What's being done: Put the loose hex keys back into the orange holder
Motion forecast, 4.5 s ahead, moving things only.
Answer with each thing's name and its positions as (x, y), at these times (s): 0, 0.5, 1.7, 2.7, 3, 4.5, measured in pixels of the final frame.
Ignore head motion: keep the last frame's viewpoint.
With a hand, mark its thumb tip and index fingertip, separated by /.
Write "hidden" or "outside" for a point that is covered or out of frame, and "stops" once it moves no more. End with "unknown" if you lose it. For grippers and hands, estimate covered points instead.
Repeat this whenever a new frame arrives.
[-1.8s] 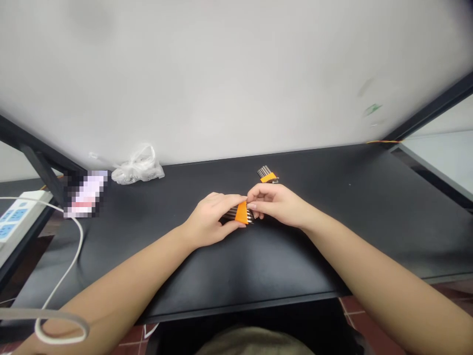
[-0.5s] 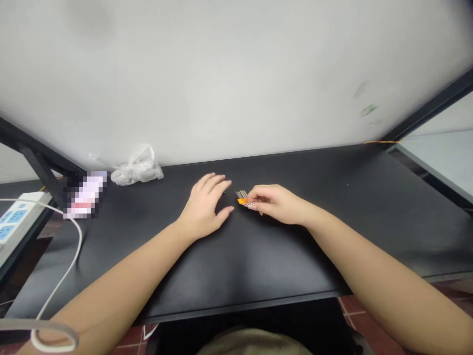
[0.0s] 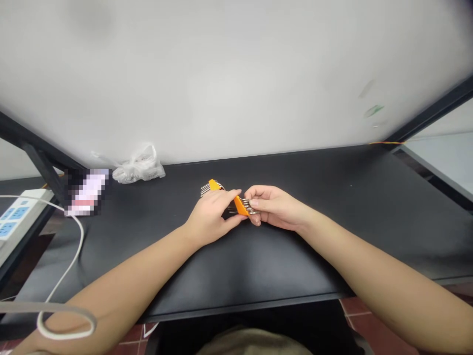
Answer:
left hand: (243, 216)/(242, 194) (236, 211)/(234, 195) (236, 211)/(230, 206) (238, 213)/(231, 209) stops
right hand: (251, 203)/(248, 202) (247, 212)/(247, 204) (257, 204)/(250, 201) (254, 204)/(251, 203) (250, 204)/(248, 205) (249, 205)/(247, 206)

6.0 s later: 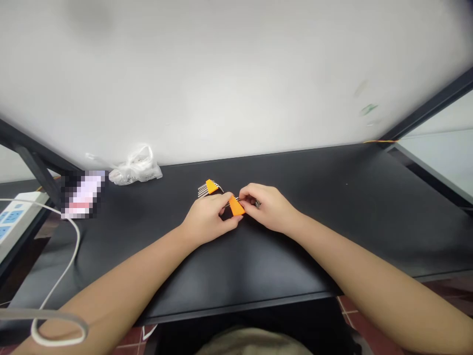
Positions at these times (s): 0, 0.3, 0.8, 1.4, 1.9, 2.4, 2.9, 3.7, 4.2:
orange hex key holder: (236, 207) (236, 206) (231, 204) (237, 207) (236, 207) (234, 207) (238, 209) (230, 200) (224, 191)
left hand: (237, 217)/(229, 214) (237, 217)/(227, 214) (233, 214)/(224, 209) (237, 218)/(227, 215) (236, 218)/(227, 212) (235, 217)/(226, 212) (239, 220)/(229, 216) (234, 211)/(228, 203) (230, 203)/(226, 188)
right hand: (245, 204)/(243, 205) (250, 205)/(246, 204) (267, 195)/(260, 194) (249, 203)/(243, 203) (261, 198)/(254, 197) (264, 196)/(255, 197) (250, 205)/(243, 206) (266, 192)/(258, 193) (251, 204)/(249, 200)

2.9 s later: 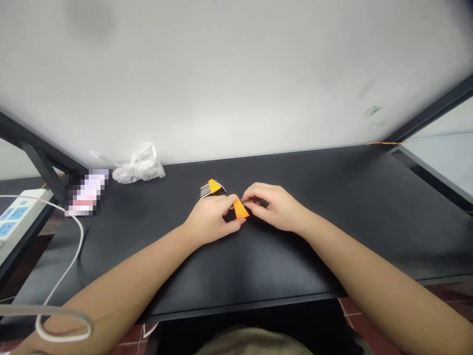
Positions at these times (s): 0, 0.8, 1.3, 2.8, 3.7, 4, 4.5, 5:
orange hex key holder: (240, 209) (232, 200) (227, 191) (231, 199) (235, 202) (234, 203) (235, 205) (236, 209)
left hand: (241, 219)/(232, 216) (236, 210)/(231, 202) (233, 203)/(229, 188) (232, 208)/(232, 191) (237, 214)/(234, 200) (236, 215)/(234, 201) (237, 215)/(234, 204) (239, 219)/(230, 216)
right hand: (253, 205)/(246, 206) (268, 192)/(260, 194) (254, 204)/(252, 200) (264, 199)/(262, 201) (261, 207)/(261, 209) (265, 205)/(264, 207) (263, 201)/(261, 204) (257, 209)/(248, 216)

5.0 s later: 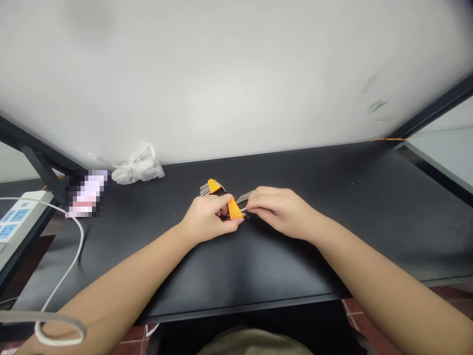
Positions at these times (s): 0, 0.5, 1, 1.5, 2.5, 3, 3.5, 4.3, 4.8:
orange hex key holder: (235, 209) (237, 206) (227, 194) (227, 194) (236, 206) (234, 204) (233, 202) (235, 205) (236, 205)
left hand: (239, 220)/(229, 216) (239, 217)/(239, 194) (230, 205)/(230, 183) (230, 204)/(229, 182) (242, 216)/(240, 203) (239, 215)/(236, 196) stops
right hand: (256, 209)/(247, 216) (245, 213)/(244, 207) (254, 202)/(247, 202) (265, 204)/(265, 208) (252, 208)/(239, 210) (258, 198)/(252, 197) (266, 208)/(266, 210) (261, 201)/(251, 204) (257, 196)/(251, 196)

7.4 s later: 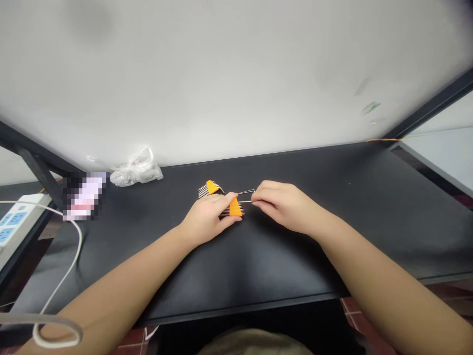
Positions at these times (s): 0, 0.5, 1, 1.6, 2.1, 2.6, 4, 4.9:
orange hex key holder: (235, 208) (240, 216) (236, 211) (238, 209) (237, 211) (241, 219) stops
thin silver hex key: hidden hidden (246, 193) (246, 202) (245, 203) hidden hidden hidden
thin silver hex key: hidden hidden hidden (246, 191) (246, 191) (246, 191) (246, 203) hidden
left hand: (240, 220)/(239, 196) (244, 229)/(244, 204) (242, 223)/(240, 198) (241, 222)/(240, 198) (242, 223)/(241, 200) (247, 235)/(248, 208) (243, 225)/(241, 201) (245, 228)/(245, 207)
right hand: (259, 203)/(254, 209) (246, 205)/(251, 207) (259, 196)/(253, 197) (260, 207)/(258, 210) (259, 205)/(253, 210) (243, 213)/(247, 212) (258, 205)/(257, 211) (258, 208)/(252, 216)

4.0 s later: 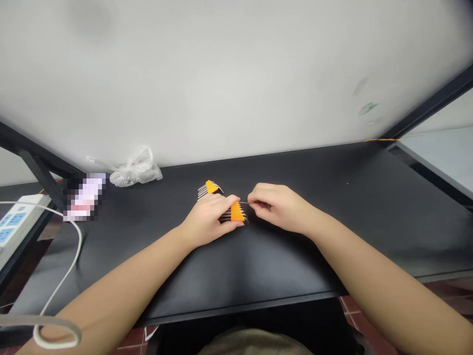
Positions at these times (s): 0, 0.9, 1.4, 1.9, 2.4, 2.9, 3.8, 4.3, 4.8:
orange hex key holder: (211, 186) (211, 186) (211, 186) (211, 189) (234, 209) (240, 209) (232, 212) (225, 213) (226, 214)
orange hex key holder: (236, 212) (238, 215) (239, 214) (264, 183) stops
bunch of silver hex keys: (204, 191) (204, 191) (204, 191) (207, 192) (226, 210) (232, 210) (246, 204) (256, 205) (254, 204)
left hand: (242, 225)/(240, 201) (244, 227)/(244, 207) (242, 225)/(248, 202) (214, 195)/(210, 185) (239, 221)/(235, 203) (243, 220)/(237, 206) (235, 219)/(224, 215) (229, 222)/(216, 219) (230, 222)/(217, 220)
right hand: (257, 205)/(256, 211) (257, 208)/(250, 216) (238, 210)/(237, 211) (265, 178)/(263, 179) (237, 202)/(230, 195) (238, 191)/(238, 194) (242, 185)/(243, 186) (251, 190)/(252, 193) (253, 192)/(249, 196)

